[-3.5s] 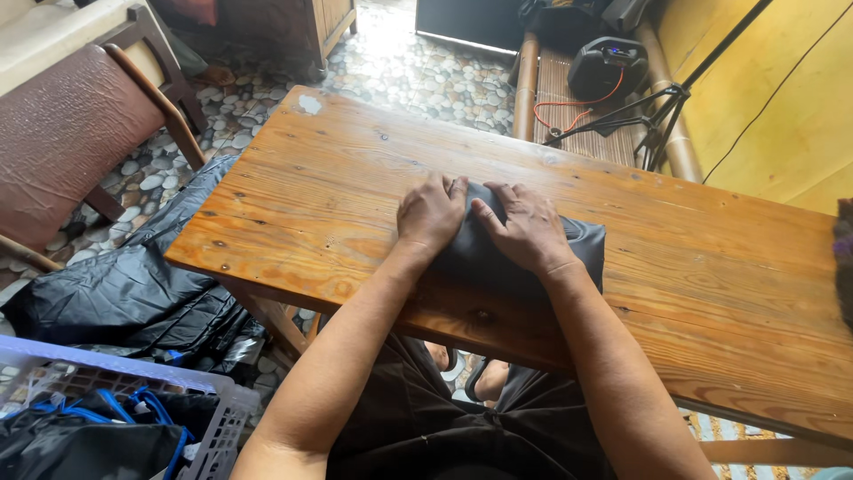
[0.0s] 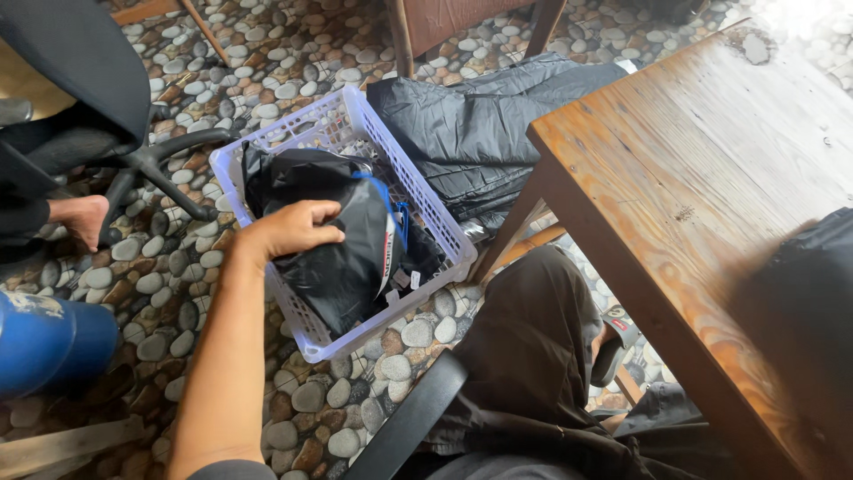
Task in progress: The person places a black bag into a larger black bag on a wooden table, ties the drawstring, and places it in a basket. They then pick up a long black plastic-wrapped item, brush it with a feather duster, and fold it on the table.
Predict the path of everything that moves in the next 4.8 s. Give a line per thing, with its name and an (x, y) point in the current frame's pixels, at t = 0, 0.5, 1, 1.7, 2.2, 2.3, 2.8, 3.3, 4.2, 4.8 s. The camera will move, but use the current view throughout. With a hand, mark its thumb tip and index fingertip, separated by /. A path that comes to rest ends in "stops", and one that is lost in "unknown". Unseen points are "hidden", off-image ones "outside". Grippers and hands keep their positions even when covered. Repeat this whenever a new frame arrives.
folded dark gray fabric bundle: hidden (848, 328) outside outside outside outside outside outside outside outside
black VISION pouch with blue zipper: (340, 251) (451, 223) (798, 315) outside outside outside outside outside outside outside
left hand: (346, 237)/(350, 225) (424, 172)/(463, 134) (786, 246)/(788, 221) outside outside outside outside outside outside outside

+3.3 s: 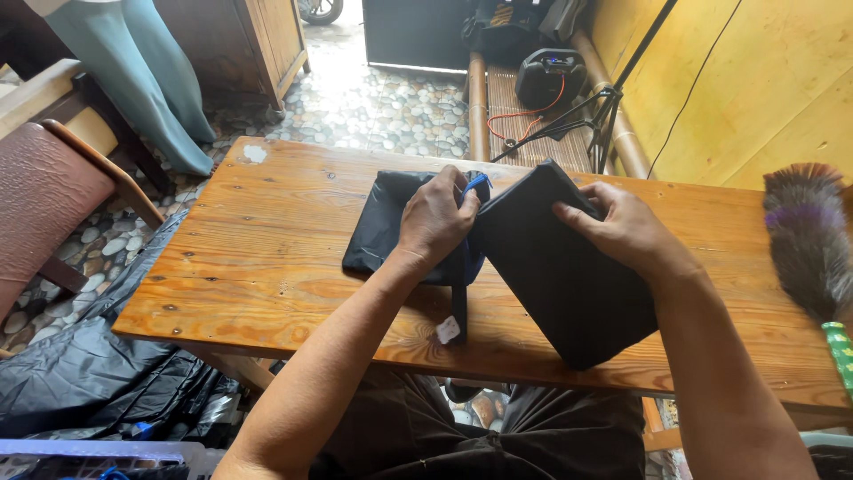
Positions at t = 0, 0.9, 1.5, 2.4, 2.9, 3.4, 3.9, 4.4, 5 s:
folded dark gray fabric bundle: (565, 267) (533, 245) (535, 246) (528, 259) (525, 251) (531, 265) (534, 279) (537, 295) (534, 300)
black VISION pouch with blue zipper: (407, 227) (392, 154) (393, 134) (406, 114) (467, 108) (489, 123) (525, 167) (547, 215) (544, 225)
left hand: (471, 193)/(465, 190) (482, 146)/(477, 148) (482, 158)/(482, 151) (519, 191)/(508, 181) (480, 205)/(458, 160) (505, 216)/(470, 179) (521, 245)/(487, 200) (529, 287)/(510, 241) (517, 267)/(497, 237)
right hand: (553, 212)/(567, 201) (508, 204)/(522, 162) (503, 215)/(505, 172) (514, 203)/(521, 156) (535, 201)/(571, 155) (601, 211)/(602, 155) (566, 243)/(578, 213) (563, 274)/(581, 207) (556, 267)/(562, 228)

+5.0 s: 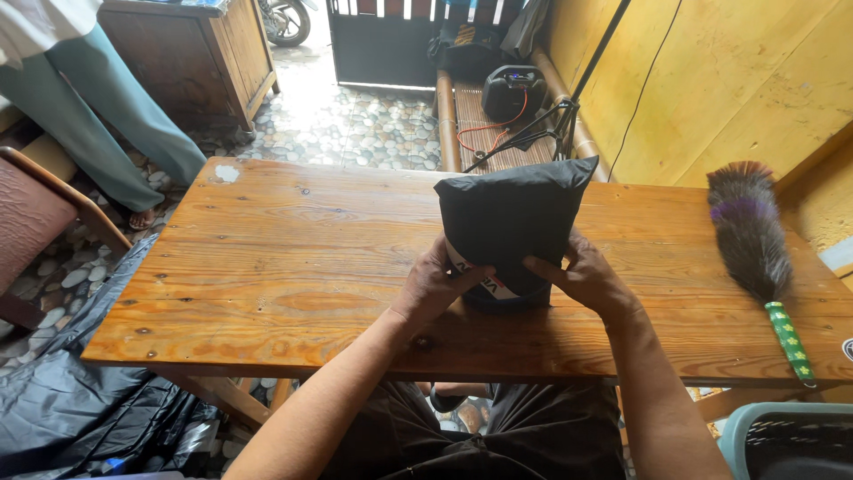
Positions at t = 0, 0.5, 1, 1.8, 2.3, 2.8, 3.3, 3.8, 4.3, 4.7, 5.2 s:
folded dark gray fabric bundle: (507, 301) (509, 305) (555, 280) (509, 178) (507, 207) (509, 206) (508, 211) (509, 211) (504, 215) (517, 226) (505, 228)
black VISION pouch with blue zipper: (510, 229) (498, 227) (480, 226) (477, 243) (481, 278) (483, 278) (479, 283) (479, 285) (475, 283) stops
left hand: (488, 271)/(468, 243) (483, 257)/(465, 247) (494, 264)/(493, 258) (454, 241)/(439, 231) (475, 256)/(461, 194) (474, 232)/(463, 210) (474, 234)/(470, 210) (469, 234)/(467, 214) (450, 236)/(470, 205) (439, 228)/(475, 219) (436, 225)/(472, 223)
right hand: (524, 269)/(528, 232) (504, 249)/(516, 226) (519, 251)/(513, 199) (564, 266)/(596, 121) (524, 261)/(533, 224) (525, 249)/(528, 196) (535, 253)/(543, 220) (535, 246)/(527, 214) (540, 238)/(545, 226) (539, 242)/(527, 213) (554, 230)/(512, 217)

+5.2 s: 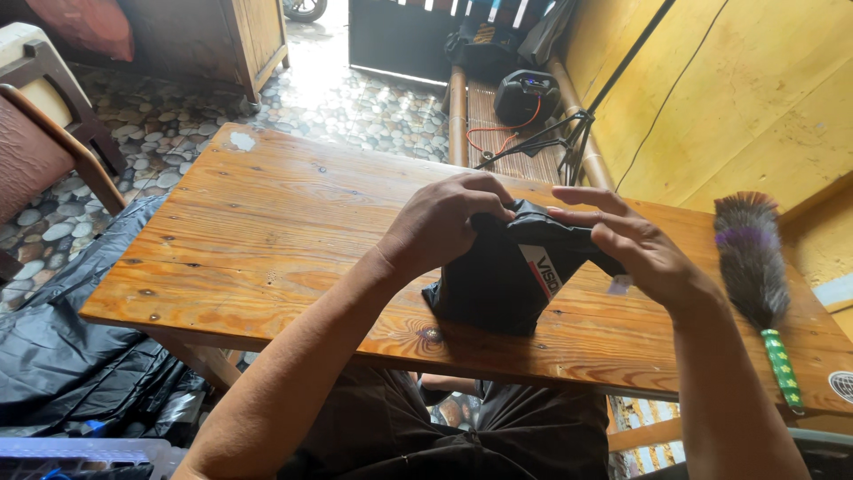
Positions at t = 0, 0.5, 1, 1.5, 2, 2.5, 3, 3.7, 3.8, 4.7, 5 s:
folded dark gray fabric bundle: (540, 227) (532, 221) (531, 215) (528, 211) (520, 210) (509, 202) (510, 200) (516, 200) (515, 202) (536, 210) (539, 213)
left hand: (467, 216)/(505, 219) (471, 216)/(504, 220) (469, 220)/(503, 222) (472, 226)/(513, 214) (494, 224)/(492, 210) (477, 232)/(481, 200) (475, 227)/(484, 200) (490, 232)/(488, 218) (492, 238)/(489, 224) (510, 235)/(523, 231) (514, 232)/(515, 233)
right hand: (594, 234)/(549, 217) (564, 240)/(552, 224) (534, 230)/(531, 181) (528, 230)/(528, 209) (533, 228)/(529, 204) (539, 223)/(532, 204) (543, 216)/(537, 203) (546, 219)/(543, 209) (544, 218)/(541, 208) (541, 221)/(543, 201) (542, 225)/(547, 211)

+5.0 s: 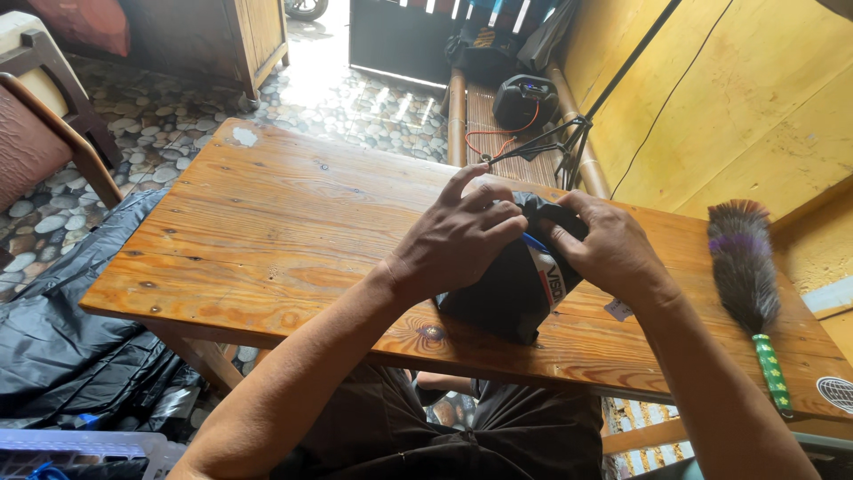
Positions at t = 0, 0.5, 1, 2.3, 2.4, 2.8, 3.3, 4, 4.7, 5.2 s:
folded dark gray fabric bundle: (540, 213) (529, 218) (526, 218) (523, 228) (522, 228) (542, 236) (541, 236) (553, 242) (536, 234) (524, 228)
left hand: (515, 231)/(516, 232) (506, 240)/(508, 240) (500, 240)/(511, 228) (514, 246)/(522, 204) (512, 241)/(518, 210) (510, 239)/(511, 219) (512, 241)/(517, 219) (523, 250)/(536, 232) (566, 270)/(568, 267) (562, 277)/(569, 286)
right hand: (541, 226)/(547, 212) (541, 237)/(548, 222) (536, 237)/(544, 228) (530, 252)/(542, 240) (534, 252)/(541, 236) (598, 255)/(568, 240) (577, 265)/(579, 258) (576, 267)/(590, 261) (579, 263)/(601, 259) (584, 262)/(594, 259)

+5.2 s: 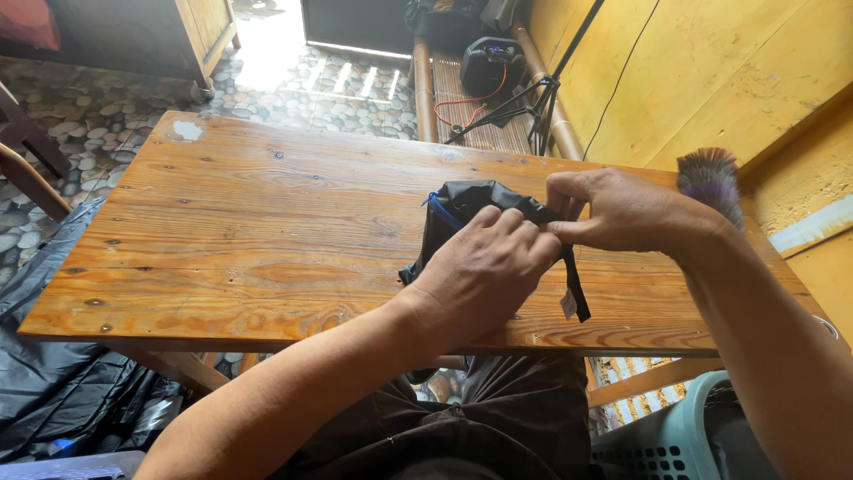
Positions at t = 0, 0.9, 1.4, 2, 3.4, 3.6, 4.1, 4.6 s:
folded dark gray fabric bundle: (486, 200) hidden hidden hidden (488, 223) (488, 221) hidden hidden
black VISION pouch with blue zipper: (480, 260) (497, 263) (495, 265) (496, 269) (475, 273) (472, 272) (468, 271) (464, 273)
left hand: (528, 248)/(535, 256) (530, 243)/(524, 228) (521, 232)/(516, 239) (512, 232)/(522, 240) (484, 244)/(460, 240) (482, 242)/(454, 241) (460, 252)/(459, 210) (458, 245)/(453, 225)
right hand: (551, 229)/(561, 225) (543, 243)/(544, 224) (547, 247)/(554, 232) (531, 257)/(532, 226) (532, 251)/(535, 230) (521, 251)/(520, 218) (495, 236)/(496, 224) (493, 235)/(496, 227)

